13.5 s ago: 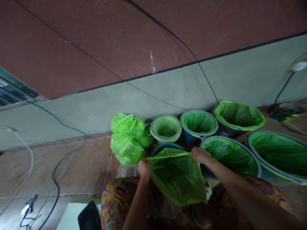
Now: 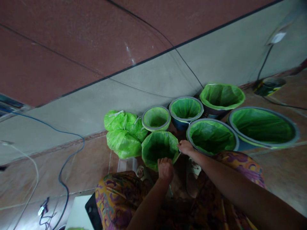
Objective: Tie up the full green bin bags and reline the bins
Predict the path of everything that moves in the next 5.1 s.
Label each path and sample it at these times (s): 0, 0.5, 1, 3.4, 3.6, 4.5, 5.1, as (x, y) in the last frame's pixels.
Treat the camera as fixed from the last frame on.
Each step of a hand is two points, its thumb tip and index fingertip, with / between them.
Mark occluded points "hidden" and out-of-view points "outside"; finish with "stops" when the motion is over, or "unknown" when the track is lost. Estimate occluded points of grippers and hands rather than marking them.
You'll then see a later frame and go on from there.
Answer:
left hand: (171, 165)/(172, 166) (174, 170)/(173, 171) (169, 171)/(171, 168) (168, 172)/(170, 167) (169, 172)/(170, 169) (172, 173)/(173, 166) (168, 174)/(166, 159)

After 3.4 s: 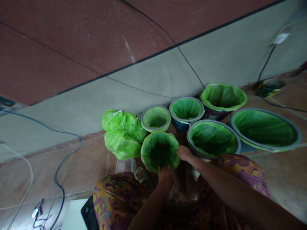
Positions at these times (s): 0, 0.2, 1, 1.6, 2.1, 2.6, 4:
left hand: (168, 174)/(170, 168) (169, 175)/(170, 171) (172, 175)/(173, 167) (168, 176)/(166, 161) (176, 173)/(176, 166) (171, 169)/(167, 157) (172, 162)/(173, 160)
right hand: (178, 152)/(178, 152) (178, 150)/(179, 151) (179, 148)/(178, 147) (183, 143)/(182, 146) (177, 148)/(178, 147) (177, 143)/(178, 144) (170, 141)/(171, 141)

